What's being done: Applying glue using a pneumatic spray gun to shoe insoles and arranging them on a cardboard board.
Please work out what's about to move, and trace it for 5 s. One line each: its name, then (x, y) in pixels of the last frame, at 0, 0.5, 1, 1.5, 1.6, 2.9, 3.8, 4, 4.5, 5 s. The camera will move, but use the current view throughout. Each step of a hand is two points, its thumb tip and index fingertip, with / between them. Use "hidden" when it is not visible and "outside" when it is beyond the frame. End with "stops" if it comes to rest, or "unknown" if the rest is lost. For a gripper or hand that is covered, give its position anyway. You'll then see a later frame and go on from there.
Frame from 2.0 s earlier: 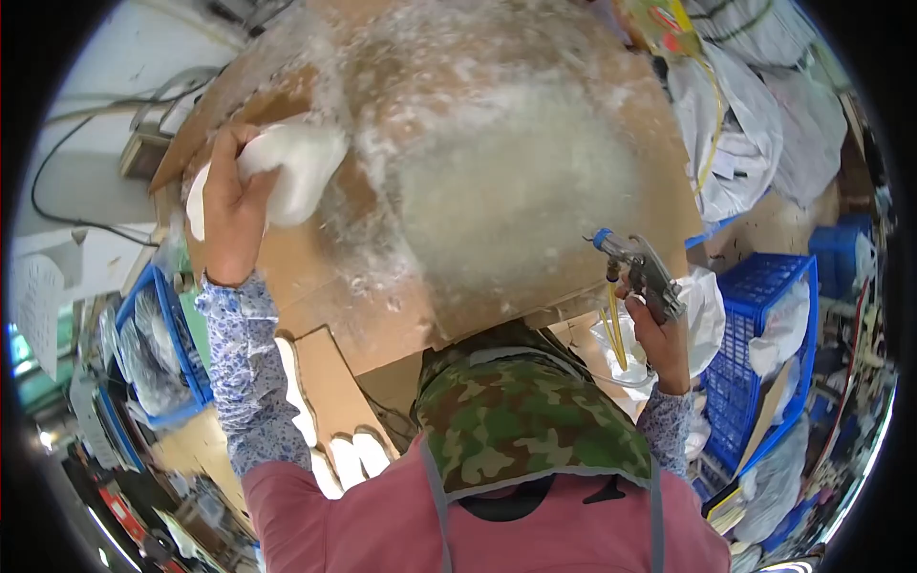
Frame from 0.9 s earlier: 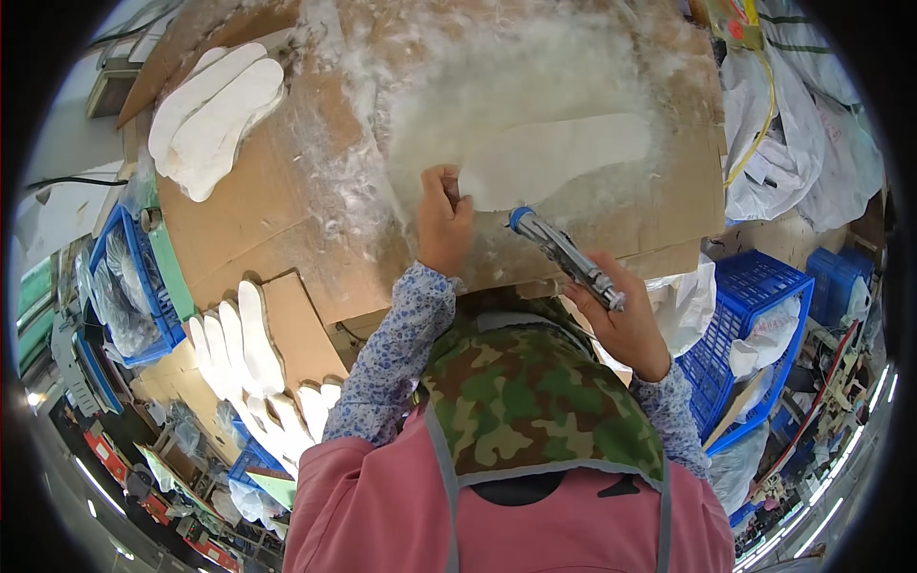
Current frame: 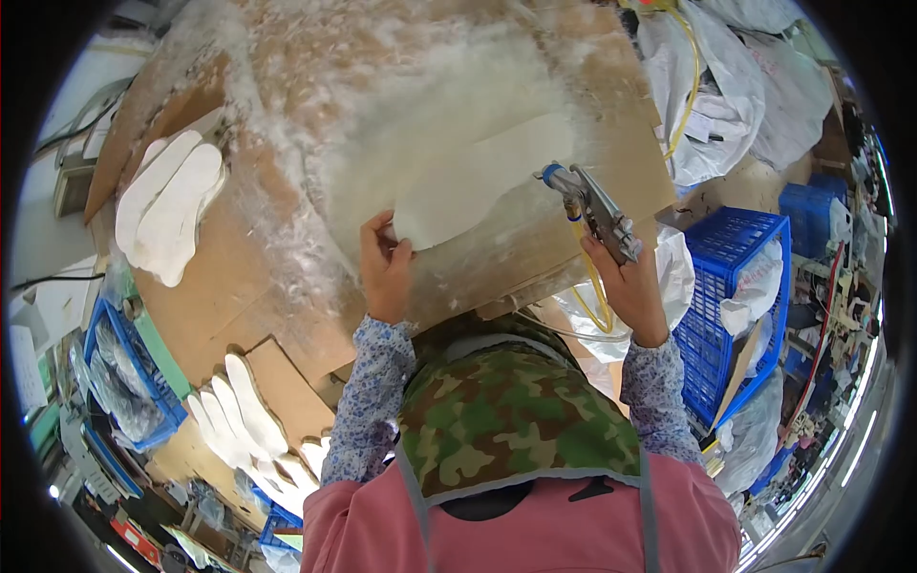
pneumatic spray gun: (598, 211) (631, 194) (593, 216) (551, 251) (531, 271) (605, 172) (553, 175) (613, 187) (670, 108) (688, 106)
white shoe insole: (480, 178) (478, 178) (479, 177) (478, 178) (480, 176) (288, 362) (291, 385) (298, 392) stops
left hand: (406, 242)/(391, 215) (403, 243)/(390, 215) (404, 242)/(390, 214) (405, 241)/(394, 214) (406, 241)/(395, 214) (302, 429)/(282, 419) (317, 439)/(296, 439) (299, 458)/(281, 465) (357, 426)/(363, 425) (460, 445)/(461, 440)
right hand: (590, 242)/(593, 229) (620, 222)/(624, 210) (590, 245)/(597, 239) (556, 280)/(563, 269) (538, 301)/(545, 284) (612, 207)/(599, 185) (562, 216)/(550, 195) (611, 224)/(604, 216) (674, 126)/(662, 131) (702, 118)/(686, 118)

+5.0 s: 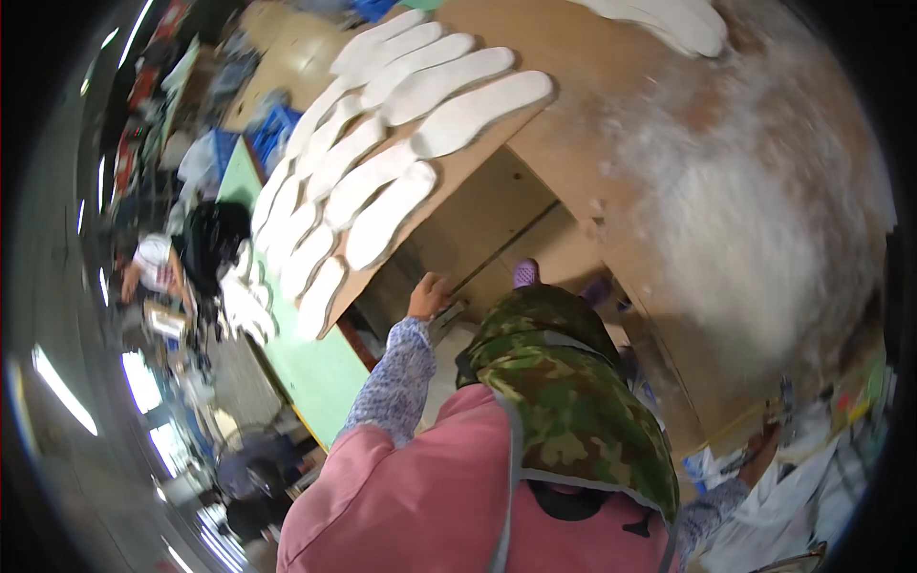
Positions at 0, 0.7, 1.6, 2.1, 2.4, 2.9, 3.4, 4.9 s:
white shoe insole: (480, 113) (480, 113) (389, 101) (287, 141) (252, 243) (243, 398) (280, 448) (297, 482)
cardboard board with rows of insoles: (375, 165) (350, 178) (309, 220) (287, 278) (302, 364) (331, 476) (356, 517) (352, 512)
left hand: (442, 281)/(444, 281) (355, 299)/(357, 291) (360, 306)/(358, 302) (398, 339)/(389, 342) (447, 402)/(440, 416) (480, 480)/(479, 490) (469, 509)/(470, 517) (371, 512)/(374, 514)
right hand: (777, 429)/(770, 418) (544, 234)/(539, 224) (439, 132)/(432, 129) (357, 146)/(355, 143) (321, 234)/(318, 237) (288, 387)/(289, 392) (320, 439)/(314, 444) (315, 473)/(317, 475)

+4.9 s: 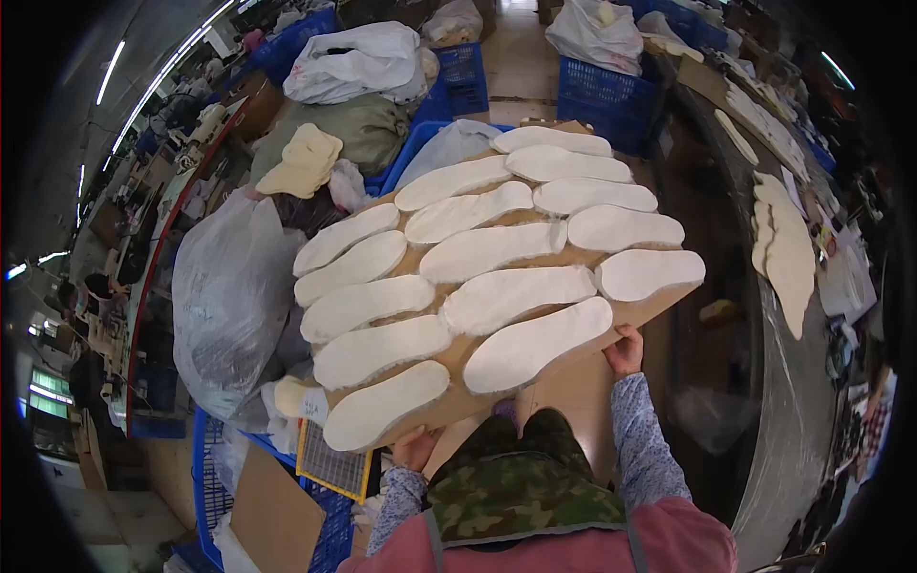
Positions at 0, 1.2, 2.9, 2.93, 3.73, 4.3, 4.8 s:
white shoe insole: (651, 272) (563, 153) hidden hidden hidden hidden hidden
cardboard board with rows of insoles: (487, 272) (472, 226) hidden hidden hidden hidden hidden
plain brown cardboard sheet: (275, 516) (275, 516) (176, 567) outside outside hidden hidden
left hand: (423, 429)/(421, 406) (524, 361)/(527, 366) outside outside outside outside outside
right hand: (618, 324)/(613, 314) (585, 191)/(584, 193) (212, 540)/(213, 542) (215, 548)/(216, 550) outside outside outside

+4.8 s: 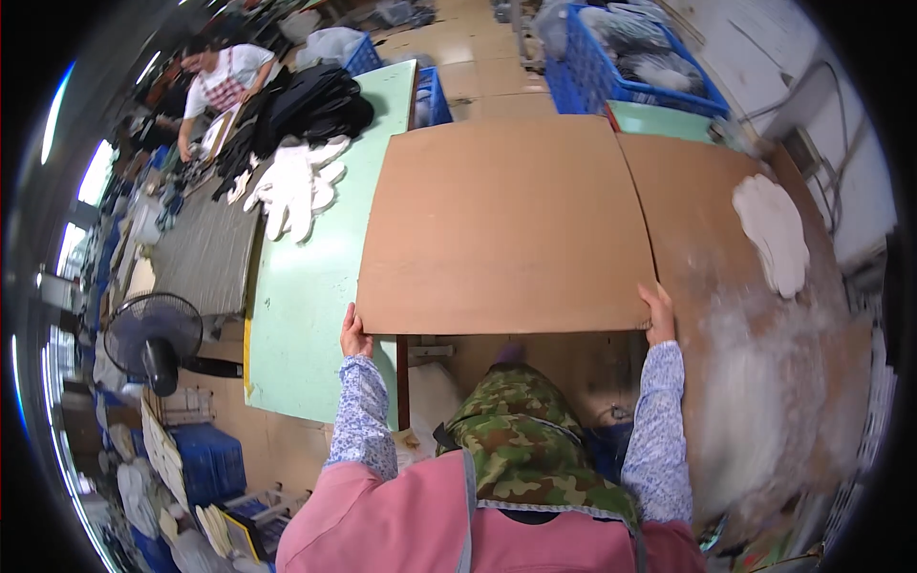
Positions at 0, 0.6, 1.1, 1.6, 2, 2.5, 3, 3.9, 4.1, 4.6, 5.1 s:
pneumatic spray gun: (685, 564) (685, 564) (685, 564) (685, 564) (685, 564) (685, 564) (685, 564) outside outside (675, 507) (681, 517)
plain brown cardboard sheet: (504, 229) (492, 207) (485, 196) (479, 198) (497, 205) (643, 255) stops
white shoe insole: hidden hidden hidden hidden (764, 249) (764, 249) (759, 255) (715, 493) (699, 487) stops
left hand: (361, 316)/(354, 304) (379, 338)/(368, 315) (379, 335)/(374, 319) (378, 335)/(363, 319) (367, 326)/(353, 307) (583, 231)/(603, 224) (738, 200)/(735, 187) (714, 439)/(715, 434) (686, 421)/(688, 418) (681, 430)/(690, 420) (683, 434)/(691, 429)
right hand: (643, 290)/(641, 278) (599, 290)/(599, 279) (574, 265)/(573, 258) (556, 266)/(562, 259) (548, 266)/(550, 266) (552, 327)/(550, 313) (621, 534)/(627, 538) outside outside (648, 519)/(664, 514) (652, 528)/(664, 524)

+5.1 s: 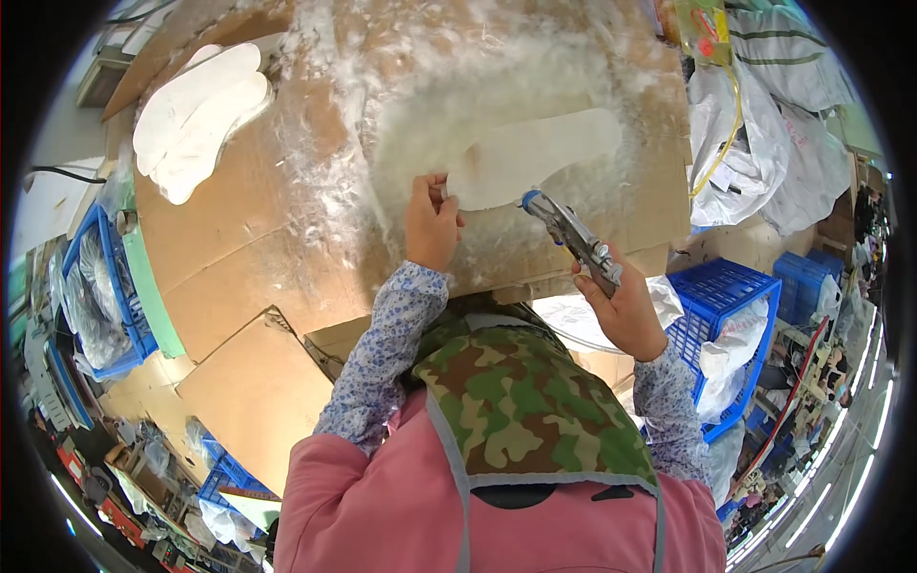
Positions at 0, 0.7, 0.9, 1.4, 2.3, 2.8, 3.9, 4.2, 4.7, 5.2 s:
pneumatic spray gun: (573, 239) (640, 198) (657, 191) (666, 193) (562, 249) (641, 197) (639, 195) (559, 203) (445, 204) (386, 259)
white shoe insole: (533, 155) (539, 152) (539, 152) (542, 153) (538, 150) (539, 150) (247, 281) (194, 409) (258, 470) (269, 488)
left hand: (453, 199)/(445, 179) (452, 199)/(445, 179) (451, 200)/(444, 178) (451, 197)/(445, 177) (454, 196)/(448, 179) (451, 196)/(447, 180) (212, 320)/(200, 301) (212, 414)/(201, 407) (280, 495)/(270, 495) (331, 512)/(335, 523)
right hand: (583, 281)/(583, 250) (633, 243)/(639, 220) (643, 235)/(650, 214) (650, 232)/(657, 217) (574, 285)/(573, 265) (633, 237)/(638, 215) (643, 224)/(633, 193) (580, 233)/(568, 194) (458, 234)/(467, 205) (435, 272)/(438, 245)

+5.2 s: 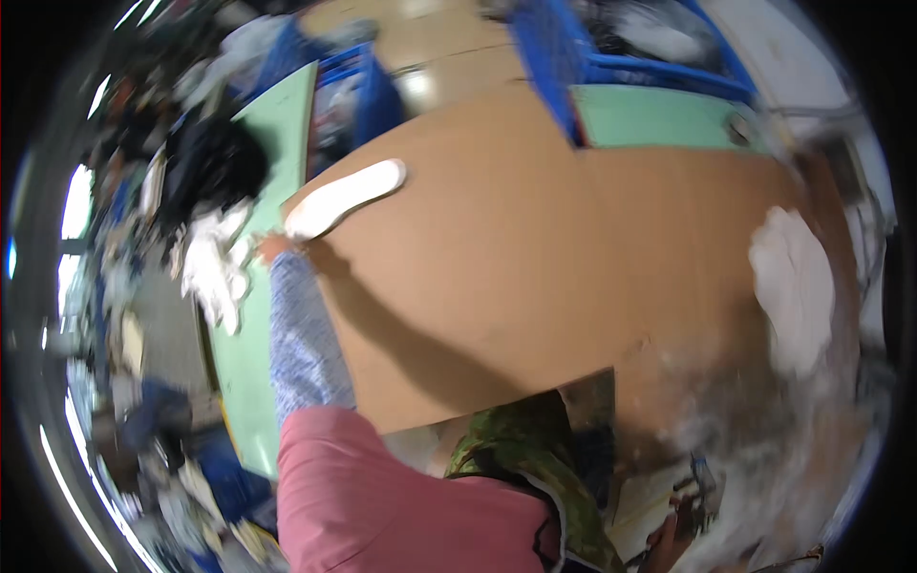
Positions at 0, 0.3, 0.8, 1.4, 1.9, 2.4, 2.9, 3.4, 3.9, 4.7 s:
pneumatic spray gun: (696, 496) (680, 519) (636, 564) outside outside outside outside (633, 548) (636, 553) outside
white shoe insole: (795, 286) (795, 286) (802, 278) (838, 429) (757, 558) (668, 505) stops
left hand: (273, 225)/(256, 227) (438, 148)/(444, 131) (791, 217)/(804, 200) (860, 398)/(864, 398) (775, 565)/(780, 559) (676, 462)/(680, 453) (678, 464)/(684, 457) (664, 458)/(676, 453) (666, 465)/(676, 461) (667, 465)/(677, 462)
right hand: (675, 516)/(677, 503) (649, 535)/(659, 522) (608, 567)/(623, 560) outside outside outside outside (613, 559)/(628, 553) (619, 562)/(629, 558) outside

